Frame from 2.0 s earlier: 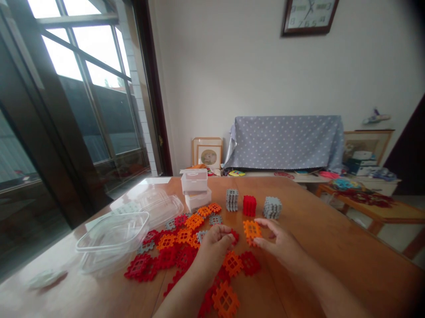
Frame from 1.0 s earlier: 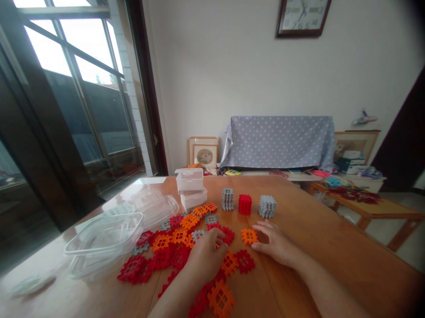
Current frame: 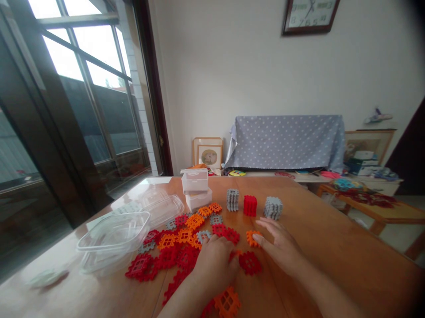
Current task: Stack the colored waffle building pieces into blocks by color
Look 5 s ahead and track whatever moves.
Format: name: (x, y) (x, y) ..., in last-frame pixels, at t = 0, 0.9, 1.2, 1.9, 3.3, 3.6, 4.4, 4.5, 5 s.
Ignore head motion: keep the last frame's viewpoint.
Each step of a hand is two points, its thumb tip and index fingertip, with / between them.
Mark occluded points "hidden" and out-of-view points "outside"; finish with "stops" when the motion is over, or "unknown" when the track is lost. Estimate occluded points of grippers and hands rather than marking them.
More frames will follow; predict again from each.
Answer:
orange waffle piece: (236, 255) (235, 244) (239, 249) (243, 241) (256, 237) stops
left hand: (235, 258)/(236, 261) (236, 234)/(231, 235) (244, 243)/(235, 237) (243, 241)/(237, 236) (230, 233)/(228, 234) (232, 233)/(228, 234) (233, 233)/(228, 235) (233, 233)/(229, 235) (225, 229)/(223, 230)
right hand: (257, 236)/(256, 223) (245, 254)/(245, 253) (248, 243)/(250, 253) (250, 250)/(248, 228) (264, 243)/(255, 225) (261, 244)/(255, 226) (260, 244)/(256, 226) (260, 245)/(256, 226) (249, 264)/(244, 254)

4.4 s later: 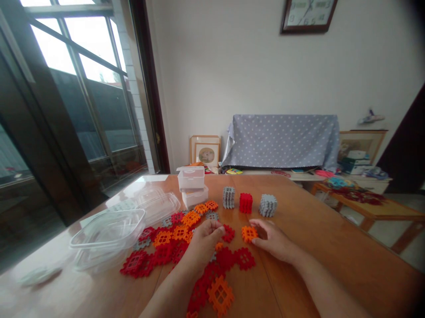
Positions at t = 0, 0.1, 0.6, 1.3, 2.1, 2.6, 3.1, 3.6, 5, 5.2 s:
orange waffle piece: (220, 295) (220, 295) (220, 295) (225, 256) (234, 240) (234, 246) (251, 229) (248, 233) stops
orange waffle piece: (218, 246) (218, 246) (218, 246) (218, 246) (218, 246) (218, 246) (218, 246) (218, 246) (218, 246) (215, 235)
left hand: (228, 229)/(223, 231) (228, 229)/(224, 231) (221, 225)/(218, 226) (224, 230)/(224, 232) (228, 232)/(229, 236) (230, 232)/(229, 235) (221, 225)/(220, 229) (208, 215)/(208, 219) (214, 239)/(219, 228) (215, 244)/(222, 225)
right hand: (254, 240)/(251, 222) (254, 241)/(251, 222) (243, 259)/(238, 250) (229, 263)/(234, 272) (240, 250)/(235, 226) (244, 254)/(238, 234) (258, 236)/(255, 224) (240, 249)/(236, 231) (243, 260)/(245, 262) (237, 264)/(234, 263)

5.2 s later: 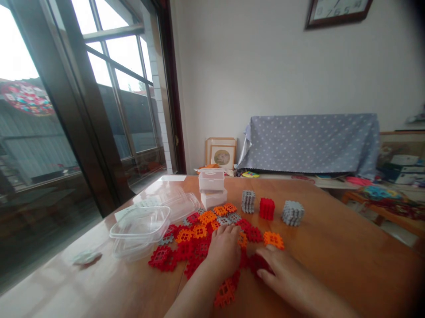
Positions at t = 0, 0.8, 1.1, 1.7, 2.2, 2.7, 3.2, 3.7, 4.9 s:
orange waffle piece: (242, 238) (258, 235) (266, 238) (260, 236) (266, 237) (276, 235) (275, 237) (274, 237) (272, 241)
orange waffle piece: (224, 292) (224, 292) (224, 292) (224, 292) (224, 292) (224, 292) (224, 292) (224, 292) (239, 254)
left hand: (237, 247)/(243, 229) (246, 246)/(249, 222) (258, 248)/(255, 226) (252, 235)/(248, 233) (253, 234)/(249, 230) (247, 230)/(242, 231) (247, 230)/(243, 231) (246, 231)/(242, 232) (235, 222)/(233, 226)
right hand: (262, 272)/(258, 269) (266, 234)/(261, 225) (267, 231)/(262, 229) (265, 246)/(260, 222) (270, 247)/(264, 226) (281, 244)/(277, 229) (283, 250)/(278, 233) (285, 250)/(278, 235) (247, 249)/(242, 258)

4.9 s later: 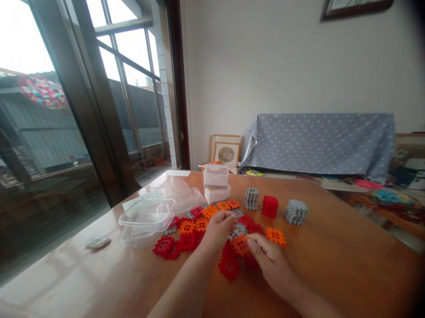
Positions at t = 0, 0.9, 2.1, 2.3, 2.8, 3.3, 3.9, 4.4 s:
orange waffle piece: (242, 246) (257, 234) (275, 233) stops
left hand: (238, 217)/(236, 220) (254, 230)/(250, 234) (247, 223)/(244, 226) (244, 220)/(240, 224) (244, 221)/(240, 224) (217, 209)/(216, 208) (209, 226)/(208, 220) (211, 227)/(213, 219)
right hand: (249, 243)/(244, 251) (264, 247)/(259, 225) (283, 240)/(279, 224) (281, 241)/(277, 226) (281, 239)/(277, 223) (274, 231)/(270, 220) (262, 239)/(256, 232) (263, 239)/(258, 232)

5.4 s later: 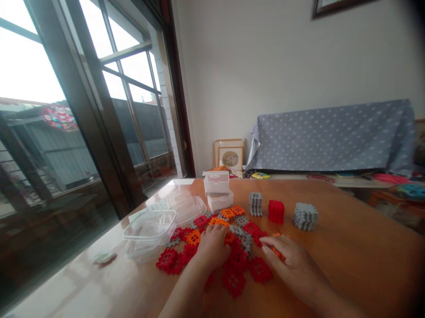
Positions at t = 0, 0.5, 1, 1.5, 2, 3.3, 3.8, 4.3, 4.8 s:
orange waffle piece: hidden hidden (249, 228) (259, 242) (262, 256) (283, 241) (283, 241) (283, 241) hidden
orange waffle piece: (219, 222) (219, 222) (219, 222) (219, 222) (219, 222) (219, 222) (222, 229) (236, 232) (255, 237)
left hand: (225, 247)/(231, 237) (228, 236)/(230, 239) (245, 230)/(242, 233) (254, 238)/(252, 240) (255, 244)/(251, 239) (221, 222)/(219, 222) (220, 238)/(223, 232) (228, 219)/(230, 226) (252, 234)/(256, 237)
right hand: (266, 249)/(259, 244) (266, 251)/(257, 247) (266, 246)/(259, 233) (272, 248)/(265, 223) (270, 270)/(257, 240) (287, 234)/(287, 225) (279, 236)/(276, 230) (280, 234)/(276, 227) (271, 245)/(264, 225)

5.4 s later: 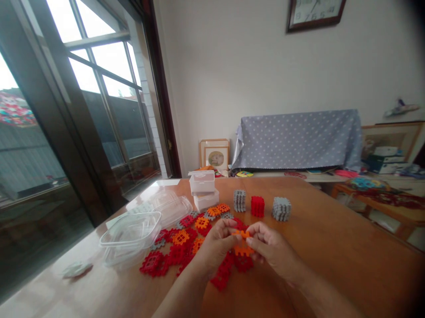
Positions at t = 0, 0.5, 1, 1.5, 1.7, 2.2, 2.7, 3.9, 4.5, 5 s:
orange waffle piece: (242, 243) (242, 231) (254, 227) (264, 229) (263, 230) (264, 232) (264, 232) (264, 232) hidden hidden
orange waffle piece: (198, 245) (198, 245) (198, 245) (198, 245) (198, 245) (198, 245) hidden (250, 228) (264, 228) (264, 229)
left hand: (243, 237)/(237, 228) (237, 233)/(234, 234) (237, 233)/(236, 230) (224, 223)/(222, 226) (224, 224)/(222, 226) (203, 227)/(203, 223) (204, 244)/(203, 245) (238, 234)/(235, 229) (218, 221)/(216, 222) (205, 218)/(203, 218)
right hand: (247, 237)/(248, 237) (251, 244)/(249, 218) (262, 238)/(257, 220) (271, 235)/(267, 222) (271, 238)/(267, 224) (267, 225)/(265, 219) (260, 228)/(258, 225) (258, 238)/(254, 219) (270, 235)/(265, 221) (271, 228)/(268, 217)

